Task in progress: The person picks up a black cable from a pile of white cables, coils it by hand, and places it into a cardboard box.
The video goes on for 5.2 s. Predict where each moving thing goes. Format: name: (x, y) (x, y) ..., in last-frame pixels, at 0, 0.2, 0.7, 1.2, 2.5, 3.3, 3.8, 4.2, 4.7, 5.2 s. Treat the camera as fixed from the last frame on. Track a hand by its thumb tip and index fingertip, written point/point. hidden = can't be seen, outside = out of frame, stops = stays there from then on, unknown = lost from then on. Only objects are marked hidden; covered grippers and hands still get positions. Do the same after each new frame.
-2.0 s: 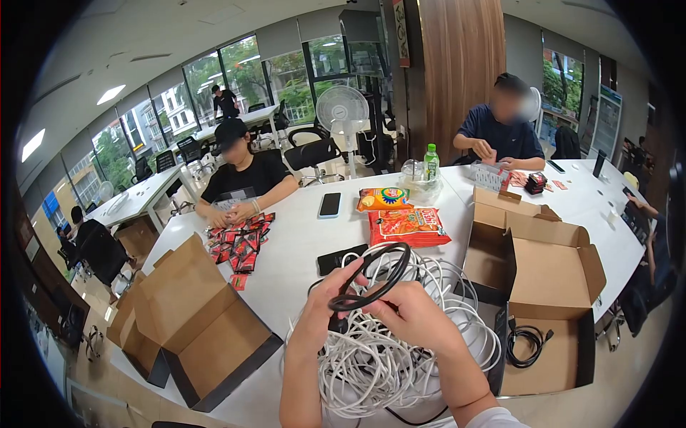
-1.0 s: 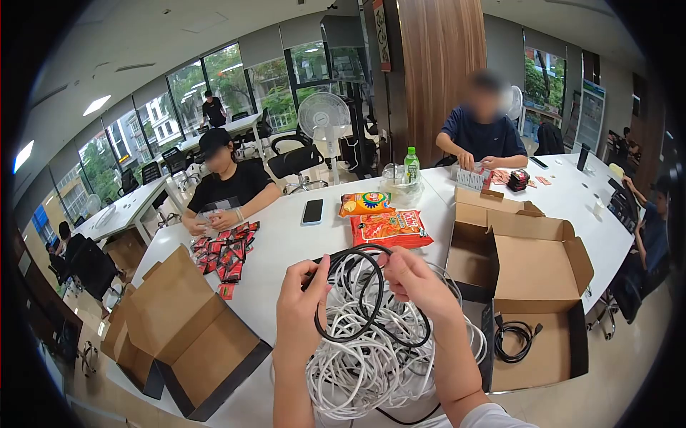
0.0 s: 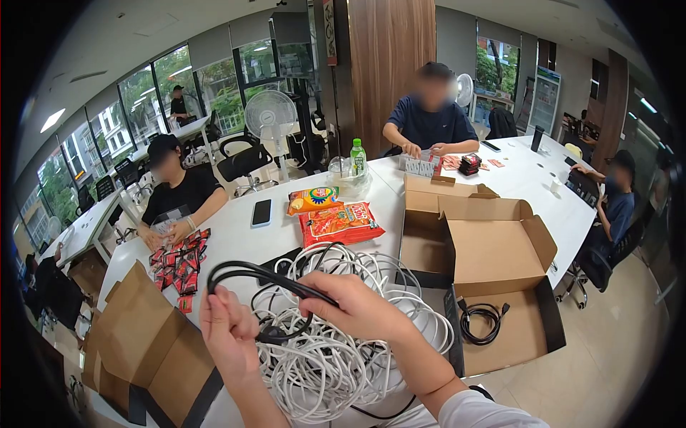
black power cable: (266, 294) (255, 292) (264, 294) (253, 318) (233, 336) (255, 339) (259, 337) (251, 337) (323, 345) (269, 351)
left hand: (208, 294)/(225, 301) (195, 293)/(212, 301) (219, 293)/(231, 301) (253, 281)/(253, 303) (211, 282)/(215, 281) (249, 282)/(261, 280) (267, 293)/(276, 275) (255, 283)/(265, 287) (335, 368)/(331, 357) (248, 305)/(254, 299)
right hand: (307, 306)/(303, 294) (306, 296)/(298, 297) (317, 271)/(299, 300) (265, 363)/(272, 342) (305, 331)/(306, 309) (297, 317)/(289, 293) (287, 317)/(267, 285) (301, 295)/(307, 289) (337, 251)/(327, 242) (341, 322)/(329, 317)

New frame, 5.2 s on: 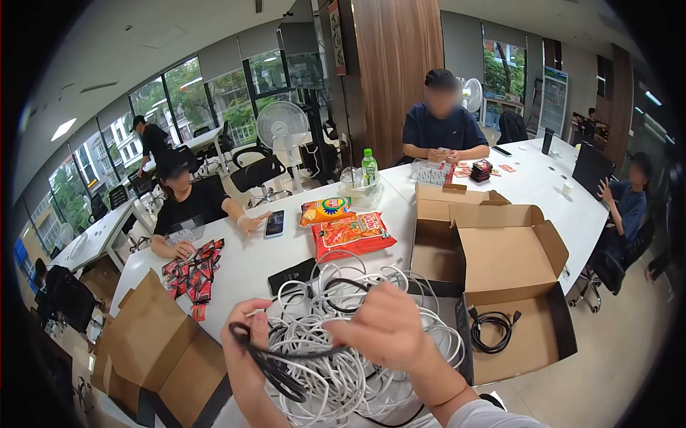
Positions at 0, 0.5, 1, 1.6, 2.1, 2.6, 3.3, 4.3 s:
black power cable: (277, 358) (241, 357) (250, 361) (260, 366) (215, 364) (213, 376) (203, 378) (201, 371)
left hand: (258, 314)/(264, 309) (177, 323)/(196, 310) (188, 322)/(212, 313) (190, 312)/(212, 303) (162, 313)/(170, 300) (157, 322)/(159, 317) stops
right hand: (347, 332)/(334, 327) (334, 306)/(329, 301) (345, 254)/(336, 252) (418, 343)/(429, 300) (355, 407)/(328, 373) (356, 304)/(348, 290) (358, 364)/(331, 328) (378, 248)/(371, 240)

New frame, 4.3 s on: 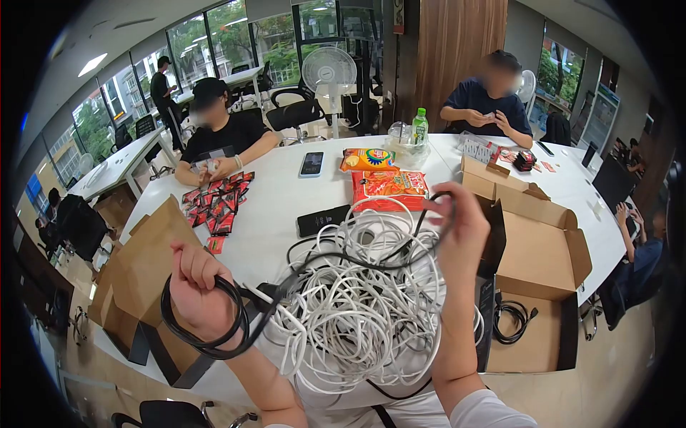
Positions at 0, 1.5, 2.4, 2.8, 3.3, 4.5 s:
black power cable: (220, 316) (266, 329) (323, 332) (311, 330) (315, 326) (346, 292)
left hand: (175, 248)/(173, 245) (258, 244)/(284, 256) (316, 248)/(324, 260) (311, 243)/(322, 246) (295, 236)/(302, 245) (333, 255)/(334, 254)
right hand: (444, 203)/(439, 194) (399, 273)/(388, 236) (318, 321)/(317, 333) (319, 330)/(312, 350) (313, 328)/(298, 339) (365, 259)/(388, 293)

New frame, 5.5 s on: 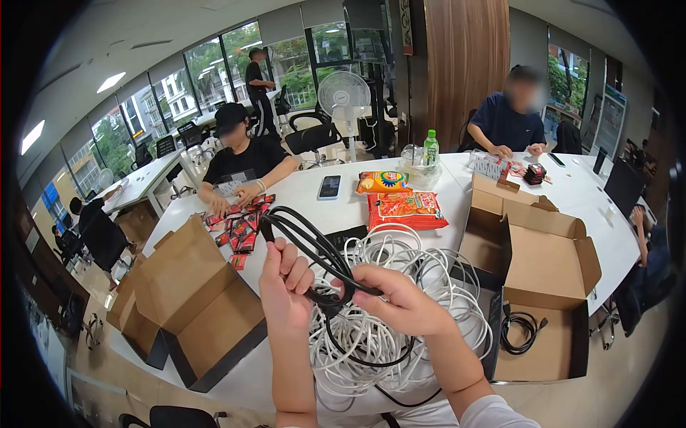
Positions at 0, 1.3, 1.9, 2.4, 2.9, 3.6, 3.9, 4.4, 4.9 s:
black power cable: (316, 262) (304, 258) (328, 263) (306, 261) (322, 250) (322, 252) (330, 252) (292, 297) (282, 300)
left hand: (268, 242)/(281, 249) (261, 240)/(270, 240) (277, 244)/(285, 247) (262, 248)/(270, 243) (282, 236)/(295, 240) (280, 240)/(294, 241) (298, 238)/(303, 254) (282, 242)/(296, 245) (259, 245)/(275, 255)
right hand: (353, 304)/(340, 284) (486, 401)/(422, 423) (438, 380)/(400, 405) (463, 308)/(420, 312) (361, 269)/(366, 239) (355, 263)/(341, 258) (360, 265)/(345, 259) (290, 356)/(285, 327) (333, 315)/(329, 289)

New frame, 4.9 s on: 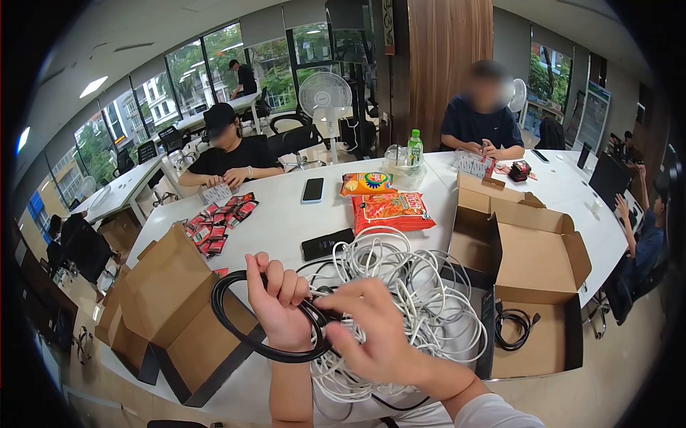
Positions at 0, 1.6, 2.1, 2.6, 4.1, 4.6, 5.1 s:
black power cable: (273, 316) (284, 311) (279, 311) (279, 312) (306, 325) (348, 314) (387, 278)
left hand: (245, 257)/(263, 267) (262, 251)/(275, 261) (260, 250)/(272, 259) (265, 252)/(278, 263) (313, 270)/(336, 273) (357, 304)/(337, 252) (332, 326)/(306, 276)
right hand: (329, 329)/(324, 303) (396, 414)/outside (429, 308)/(390, 314) (333, 273)/(312, 283) (331, 299)/(312, 277) (361, 288)/(365, 297) (405, 257)/(415, 253)

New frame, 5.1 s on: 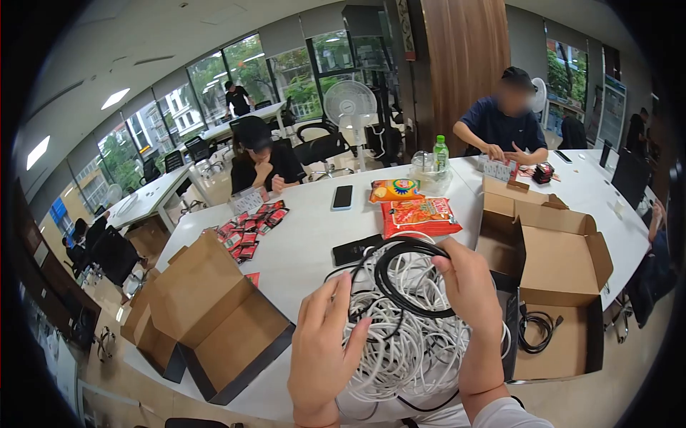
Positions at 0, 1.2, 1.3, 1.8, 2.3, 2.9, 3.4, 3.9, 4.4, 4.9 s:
black power cable: (416, 278) (384, 289) (389, 289) (408, 284) (400, 283) (332, 273) (266, 292) (395, 285) (412, 288) (407, 285)
left hand: (364, 323)/(342, 275) (368, 283)/(357, 261) (370, 281)/(355, 254) (370, 308)/(397, 303) (339, 296)/(369, 311) (267, 287)/(298, 294) (220, 324)/(247, 332) (325, 280)/(355, 304) (379, 281)/(399, 303) (378, 281)/(395, 303)
right hand: (433, 258)/(442, 254) (411, 285)/(420, 273) (418, 280)/(424, 271) (453, 261)/(436, 268) (436, 257)/(416, 260) (400, 330)/(396, 323) (357, 327)/(356, 285) (441, 252)/(421, 233) (441, 262)/(432, 237) (423, 256)/(420, 234)

